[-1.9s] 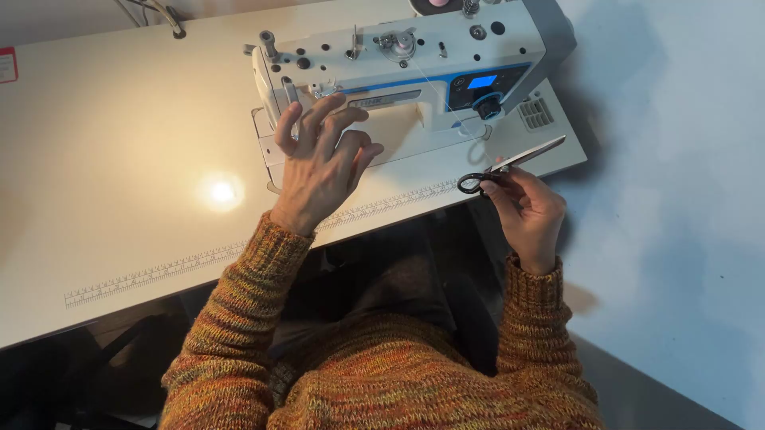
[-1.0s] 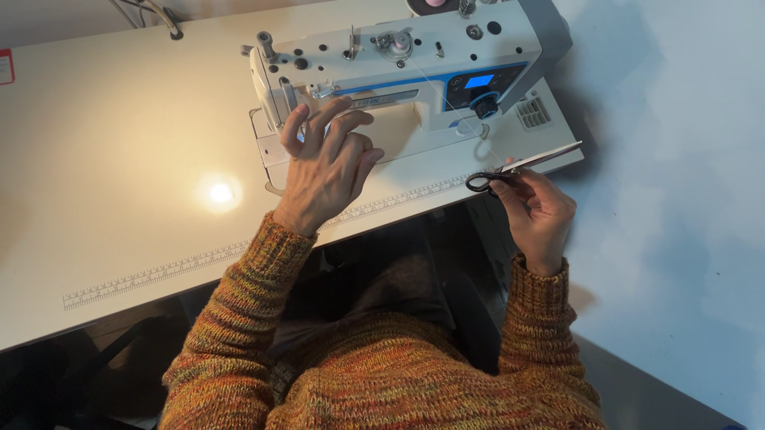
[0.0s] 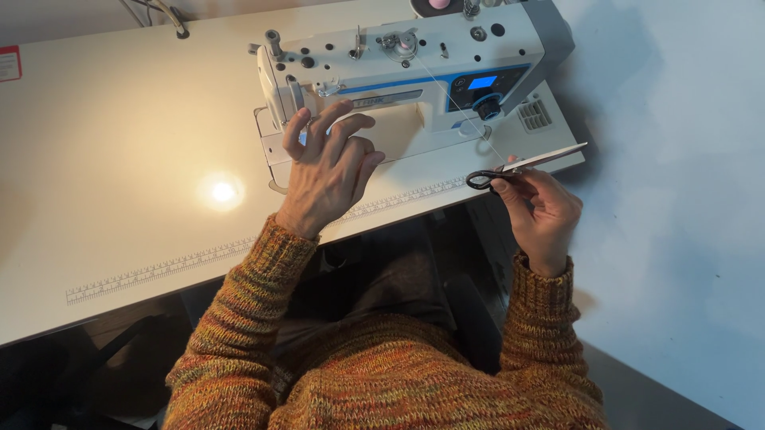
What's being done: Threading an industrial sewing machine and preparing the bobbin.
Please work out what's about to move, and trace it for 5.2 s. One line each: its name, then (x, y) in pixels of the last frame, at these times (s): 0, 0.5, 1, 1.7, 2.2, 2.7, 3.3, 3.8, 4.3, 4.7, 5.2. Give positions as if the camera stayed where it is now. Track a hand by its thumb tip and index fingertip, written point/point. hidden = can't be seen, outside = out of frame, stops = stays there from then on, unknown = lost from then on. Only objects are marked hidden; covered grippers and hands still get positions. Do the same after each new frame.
black-handled scissors: (513, 168) (506, 171) (513, 150) (491, 114) (500, 108) (498, 107) (500, 107) (506, 104) (504, 106) (508, 107) (511, 105)
thin pink thread: (464, 116) (463, 116) (464, 105) (452, 88) (458, 84) (457, 83) (459, 84) (462, 80) (462, 82) (467, 83) (468, 83)
right hand: (498, 181)/(508, 164) (492, 184)/(503, 163) (498, 165)/(506, 144) (478, 133)/(483, 111) (483, 126)/(492, 105) (483, 124)/(491, 103) (484, 124)/(493, 105) (491, 121)/(502, 99) (489, 123)/(497, 103) (495, 125)/(502, 103) (503, 128)/(508, 101)

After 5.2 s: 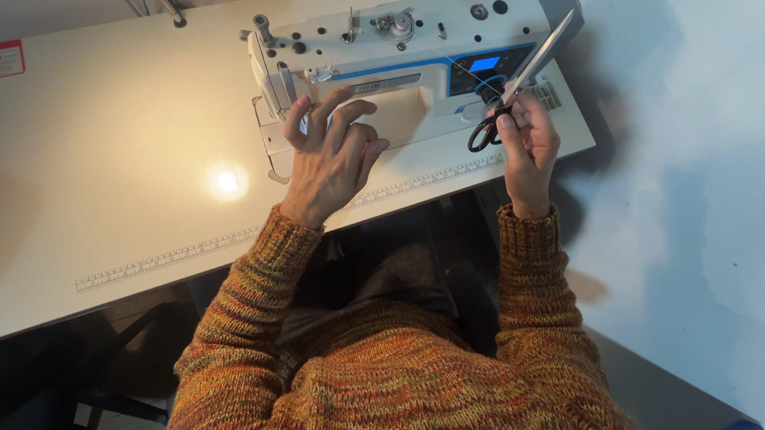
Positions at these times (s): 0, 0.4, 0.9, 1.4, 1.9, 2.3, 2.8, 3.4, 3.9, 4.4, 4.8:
black-handled scissors: (512, 93) (525, 89) (528, 92) (525, 94) (528, 95) stops
right hand: (504, 117)/(508, 89) (515, 115)/(538, 71) (526, 114)/(534, 79) (510, 125)/(525, 87) (507, 124)/(524, 94) (502, 127)/(518, 96) (507, 126)/(521, 96) (504, 125)/(521, 96) (505, 127)/(520, 102) (505, 128)/(521, 100) (504, 128)/(517, 109)

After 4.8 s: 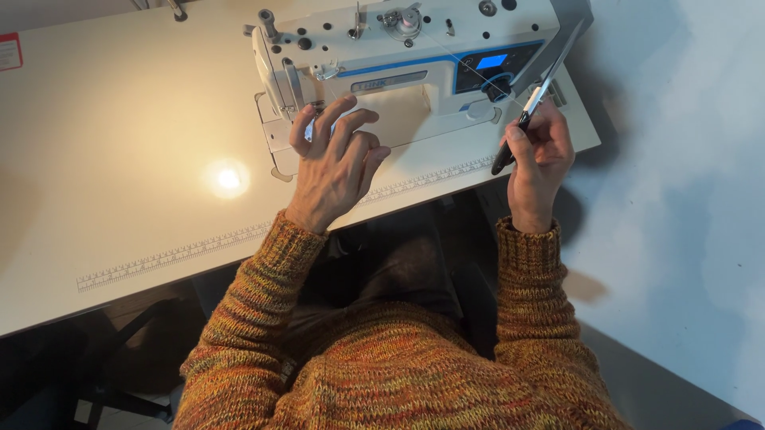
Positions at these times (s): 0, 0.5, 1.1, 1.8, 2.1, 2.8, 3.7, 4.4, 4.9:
black-handled scissors: (535, 100) (534, 102) (537, 104) (539, 104) (537, 105) (538, 111) (547, 105) (550, 111) (561, 112)
thin pink thread: (478, 73) (478, 75) (481, 78) (480, 78) (481, 80) (486, 89) (499, 86) (506, 92) (509, 91)
left hand: (385, 147)/(369, 152) (385, 147)/(369, 153) (388, 148)/(373, 152) (387, 151)/(371, 154) (389, 150)/(372, 155) (399, 155)/(381, 155) (415, 204)/(379, 210) (409, 258)/(374, 267) (359, 226)/(344, 235)
right hand: (511, 129)/(524, 110) (513, 130)/(528, 101) (520, 132)/(531, 104) (520, 133)/(535, 100) (521, 134)/(534, 102) (524, 141)/(534, 114) (532, 134)/(547, 98) (536, 138)/(553, 101) (545, 143)/(564, 101)

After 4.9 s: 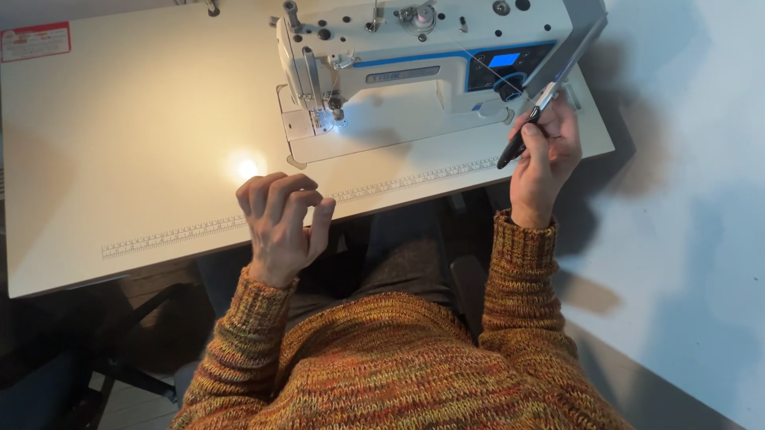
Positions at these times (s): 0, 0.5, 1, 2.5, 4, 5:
black-handled scissors: (546, 98) (565, 95) (568, 100) (563, 95) (572, 107) (573, 108)
left hand: (331, 197)/(316, 205) (334, 202)/(322, 207) (330, 204)/(318, 212) (331, 209)/(319, 217) (334, 215)/(319, 224) (337, 215)/(325, 220)
right hand: (528, 129)/(550, 87) (545, 126)/(566, 87) (549, 129)/(568, 89) (544, 123)/(561, 87) (551, 134)/(567, 106) (553, 133)/(571, 104)

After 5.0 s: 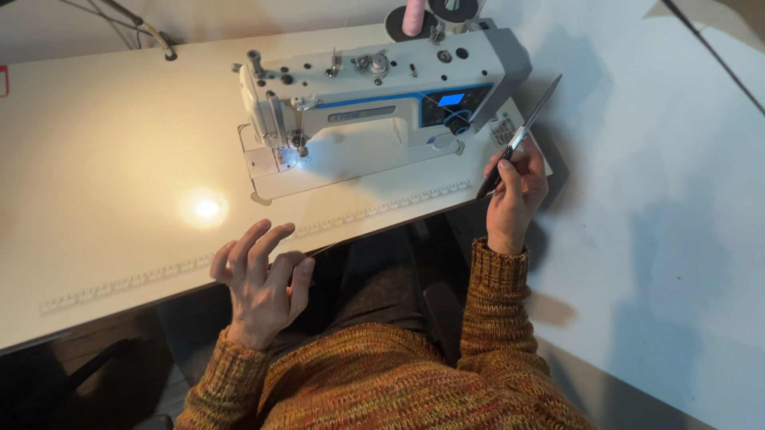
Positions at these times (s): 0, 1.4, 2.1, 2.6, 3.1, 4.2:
left hand: (309, 257)/(298, 263) (312, 254)/(302, 261) (317, 252)/(307, 256) (318, 251)/(306, 255) (323, 250)/(311, 254) (351, 239)/(335, 243)

